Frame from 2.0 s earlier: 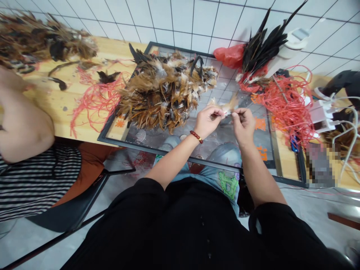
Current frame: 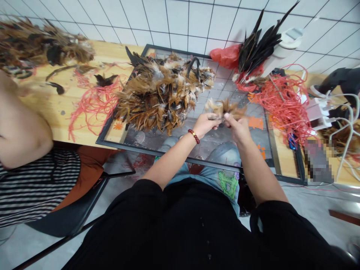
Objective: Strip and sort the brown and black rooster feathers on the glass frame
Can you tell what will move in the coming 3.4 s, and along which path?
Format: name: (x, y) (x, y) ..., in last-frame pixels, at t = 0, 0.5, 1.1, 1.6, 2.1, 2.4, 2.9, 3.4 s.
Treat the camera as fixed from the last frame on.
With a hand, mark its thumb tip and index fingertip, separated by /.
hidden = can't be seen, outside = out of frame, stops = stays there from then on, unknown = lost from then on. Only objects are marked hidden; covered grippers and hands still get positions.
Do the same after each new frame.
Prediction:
small bunch of light brown feathers: (227, 111) (230, 112) (221, 116) stops
left hand: (226, 121)/(220, 119) (222, 119)/(220, 109) (217, 115)/(219, 115) (208, 105)/(211, 108) (226, 115)/(230, 114) (220, 107)/(221, 111) (221, 110)/(218, 109) (218, 116)/(220, 105)
right hand: (225, 114)/(228, 118) (233, 108)/(234, 111) (218, 122)/(222, 105) (229, 117)/(227, 120) (223, 117)/(222, 124) (220, 119)/(220, 126) (228, 114)/(223, 106) (225, 117)/(221, 105)

